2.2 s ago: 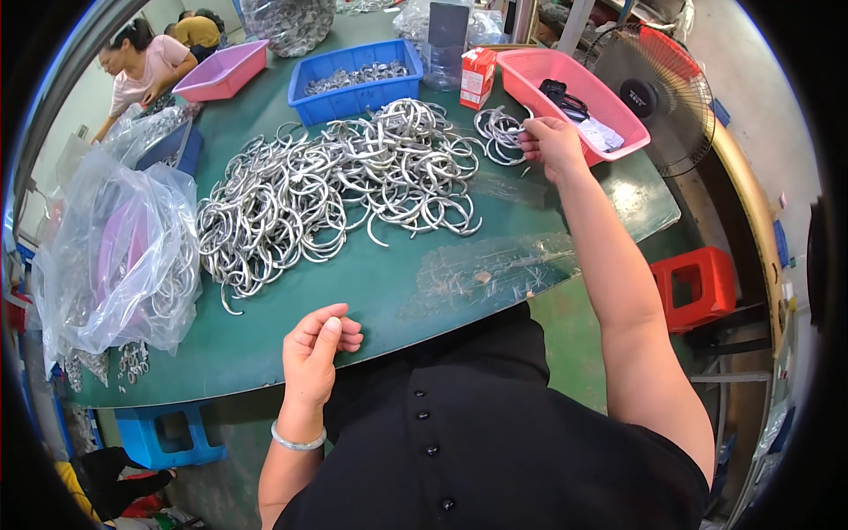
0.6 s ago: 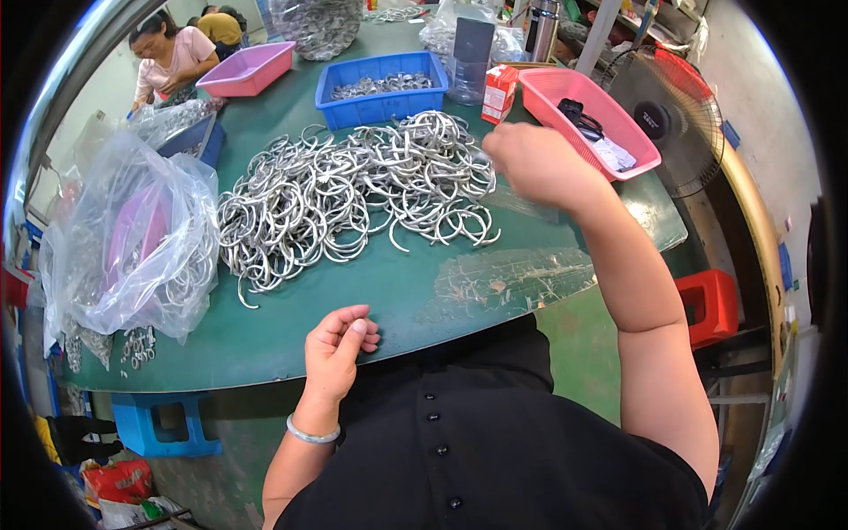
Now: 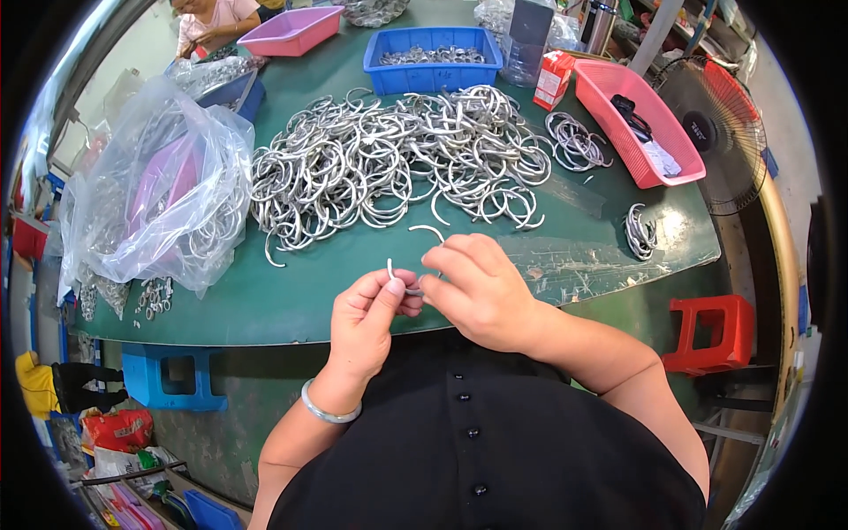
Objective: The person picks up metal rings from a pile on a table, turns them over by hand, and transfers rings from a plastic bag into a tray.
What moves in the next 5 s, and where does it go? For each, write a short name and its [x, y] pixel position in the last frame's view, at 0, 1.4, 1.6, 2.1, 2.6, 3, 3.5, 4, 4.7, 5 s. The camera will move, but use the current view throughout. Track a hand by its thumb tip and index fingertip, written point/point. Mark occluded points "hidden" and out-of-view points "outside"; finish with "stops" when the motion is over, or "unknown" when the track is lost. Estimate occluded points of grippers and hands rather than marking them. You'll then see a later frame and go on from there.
silver open metal ring: [413, 260] [409, 279] [408, 279] [408, 281] [409, 283] [408, 282] [419, 283] [409, 288] [394, 297] [393, 294]
right hand: [445, 297]/[440, 278] [442, 271]/[439, 257] [448, 261]/[440, 257] [446, 266]/[437, 263] [447, 267]/[439, 268] [446, 272]/[439, 268] [459, 279]/[455, 269] [456, 295]/[450, 284] [426, 323]/[429, 303] [422, 323]/[427, 303]

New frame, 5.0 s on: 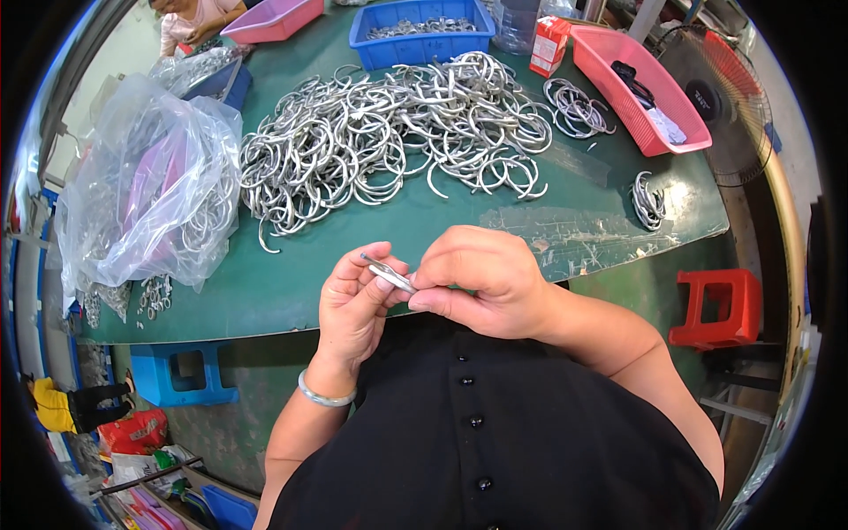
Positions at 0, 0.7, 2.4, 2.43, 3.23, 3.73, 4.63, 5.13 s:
silver open metal ring: [388, 274] [424, 264] [449, 273] [452, 273] [654, 204] hidden hidden hidden
silver open metal ring: hidden hidden hidden hidden hidden hidden [459, 253] [432, 259]
left hand: [383, 277]/[383, 246] [396, 293]/[388, 274] [420, 316]/[432, 310] [422, 313]/[435, 307] [413, 269]/[414, 255] [410, 270]/[415, 256] [407, 253]/[426, 253] [395, 259]/[395, 245]
right hand: [420, 305]/[424, 282] [461, 251]/[456, 241] [476, 256]/[477, 239] [479, 256]/[480, 239] [664, 213]/[663, 221] [626, 192]/[627, 194] [501, 249]/[504, 238] [478, 265]/[479, 251]

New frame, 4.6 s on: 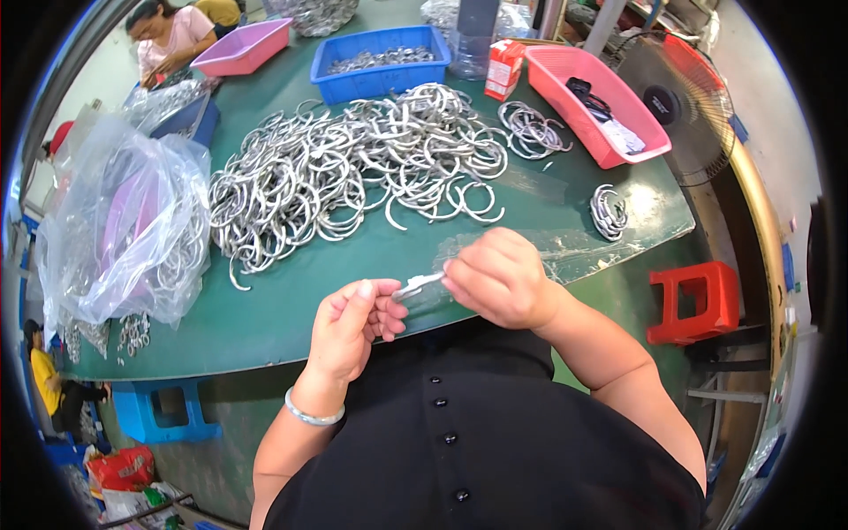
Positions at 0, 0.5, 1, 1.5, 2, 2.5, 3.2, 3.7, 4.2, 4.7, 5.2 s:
silver open metal ring: [420, 284] [395, 291] [395, 289] [394, 304] [387, 303] [392, 298] [418, 298] [370, 285] hidden hidden hidden
left hand: [371, 287]/[390, 285] [360, 293]/[359, 280] [358, 295]/[355, 279] [369, 301]/[369, 276] [375, 306]/[379, 285] [362, 311]/[356, 292] [401, 324]/[398, 307] [335, 293]/[340, 279] [76, 238]/[70, 229] [325, 314]/[325, 298] [346, 320]/[347, 308]
right hand: [459, 277]/[461, 267] [440, 293]/[438, 280] [447, 282]/[441, 258] [427, 309]/[423, 286] [411, 315]/[413, 295] [441, 297]/[433, 290] [438, 290]/[429, 281] [436, 287]/[429, 280] [440, 263]/[434, 254] [456, 189]/[446, 181] [456, 187]/[448, 183]

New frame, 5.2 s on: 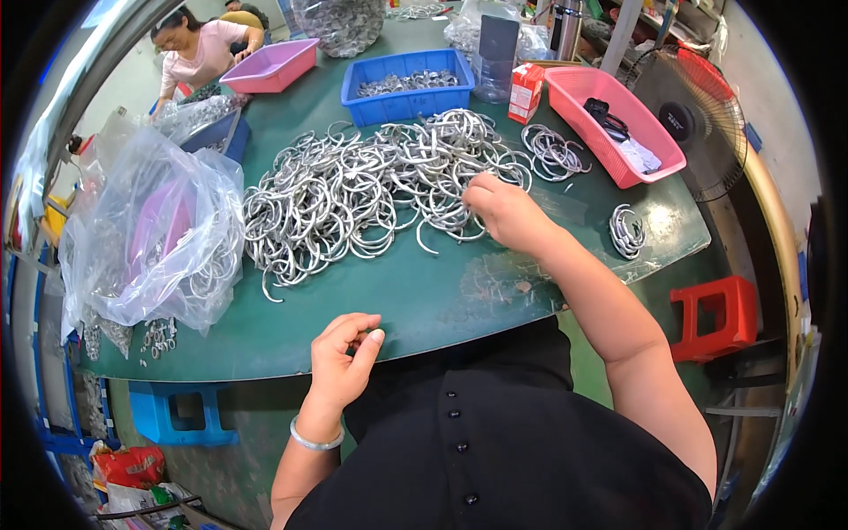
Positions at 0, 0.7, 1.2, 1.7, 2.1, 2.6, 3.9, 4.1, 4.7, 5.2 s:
silver open metal ring: [427, 235] [427, 235] [400, 238] [405, 236] [404, 261] [420, 290] [413, 308] [409, 308] [412, 307] [442, 305]
left hand: [374, 333]/[376, 322] [402, 262]/[395, 258] [400, 238]/[398, 245] [395, 245]/[395, 251] [397, 281]/[402, 283] [376, 288]/[394, 281] [394, 310]/[408, 307] [395, 310]/[411, 307] [380, 311]/[385, 299] [418, 325]/[418, 314]
right hand: [480, 209]/[473, 205] [478, 194]/[475, 189] [479, 197]/[477, 191] [480, 206]/[477, 191] [434, 284]/[428, 280] [452, 282]/[447, 292] [431, 319]/[432, 311] [426, 322]/[432, 317] [454, 307]/[451, 302] [464, 291]/[454, 285]

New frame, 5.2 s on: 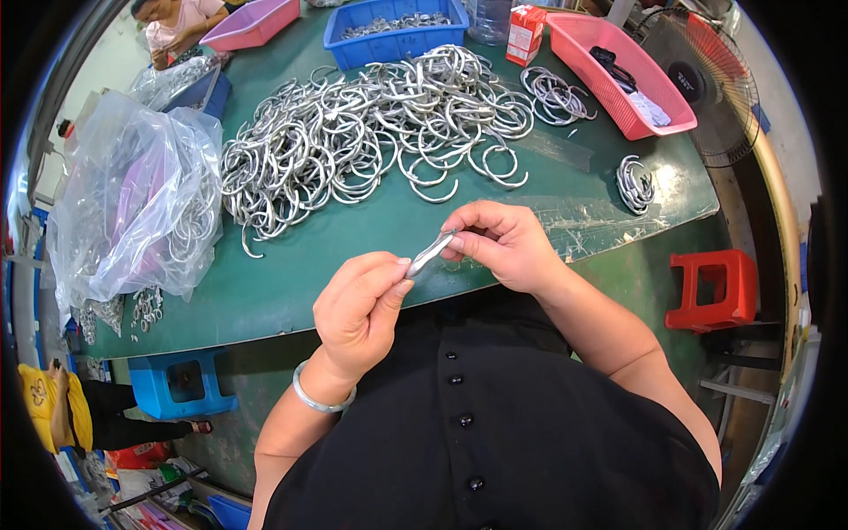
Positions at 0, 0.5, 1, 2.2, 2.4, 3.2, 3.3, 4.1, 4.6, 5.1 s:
silver open metal ring: [429, 253] [259, 237] hidden hidden hidden hidden hidden hidden hidden hidden
silver open metal ring: hidden hidden hidden [387, 108] [394, 108] [426, 99] [420, 158] [391, 274] [388, 269] [417, 267]
left hand: [405, 276]/[404, 264] [229, 237]/[231, 227] [125, 225]/[126, 200] unknown
right hand: [457, 238]/[446, 231] [454, 241]/[447, 239] [438, 184]/[434, 173] [412, 109]/[413, 107] [415, 114]/[415, 109] [465, 119]/[460, 108] [463, 163]/[454, 148] [429, 282]/[413, 269] [441, 270]/[431, 257] [448, 254]/[439, 241]

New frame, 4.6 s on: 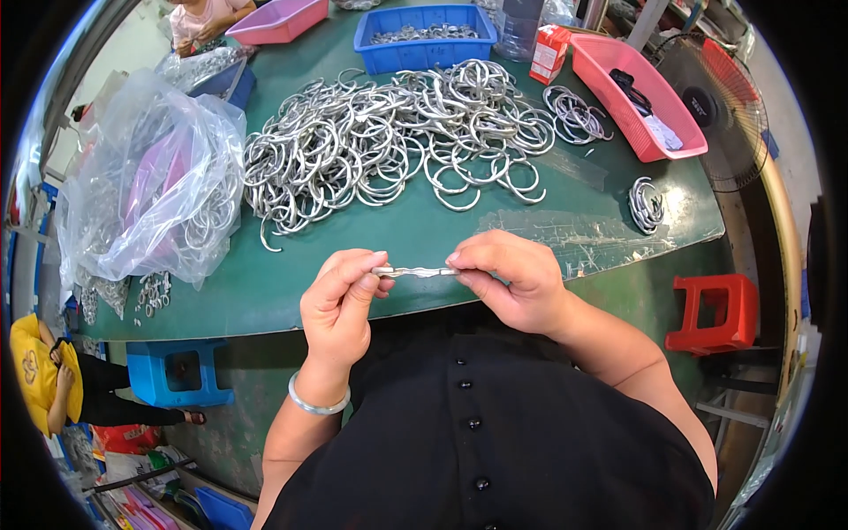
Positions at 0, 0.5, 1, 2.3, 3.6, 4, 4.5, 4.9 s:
silver open metal ring: [415, 272] [443, 271] [442, 265] [420, 269] [367, 273] [350, 270] [335, 263] [311, 263]
left hand: [372, 274]/[381, 255] [409, 295]/[416, 277] [410, 287]/[415, 267] [389, 261]/[405, 259] [390, 269]/[409, 261] [378, 266]/[399, 257] [363, 261]/[386, 253] [335, 255]/[358, 244]
right hand: [465, 276]/[458, 262] [470, 262]/[463, 249] [469, 259]/[459, 245] [447, 270]/[439, 276] [464, 227]/[460, 225] [479, 221]/[477, 206] stops

